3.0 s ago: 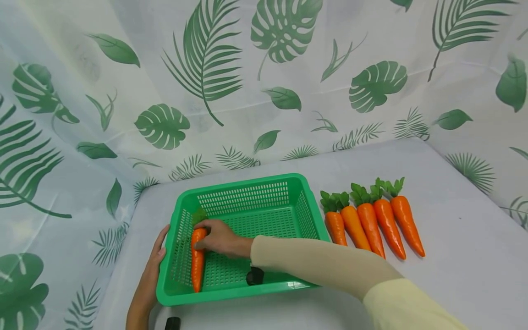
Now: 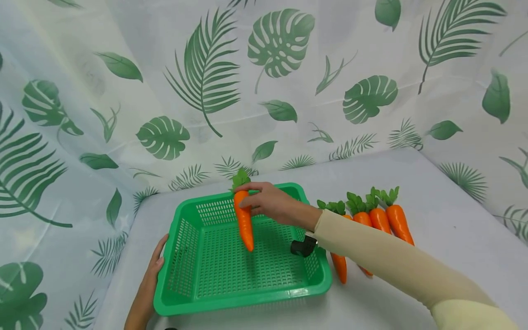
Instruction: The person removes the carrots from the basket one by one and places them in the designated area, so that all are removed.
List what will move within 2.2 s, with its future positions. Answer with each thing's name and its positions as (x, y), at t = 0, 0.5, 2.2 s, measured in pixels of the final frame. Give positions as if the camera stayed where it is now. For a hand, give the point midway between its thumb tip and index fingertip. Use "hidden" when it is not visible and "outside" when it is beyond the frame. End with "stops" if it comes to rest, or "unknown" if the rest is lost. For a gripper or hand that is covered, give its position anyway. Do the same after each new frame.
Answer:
orange toy carrot with green leaves: (244, 215) (261, 205) (329, 208)
right hand: (246, 198) (263, 187) (328, 187)

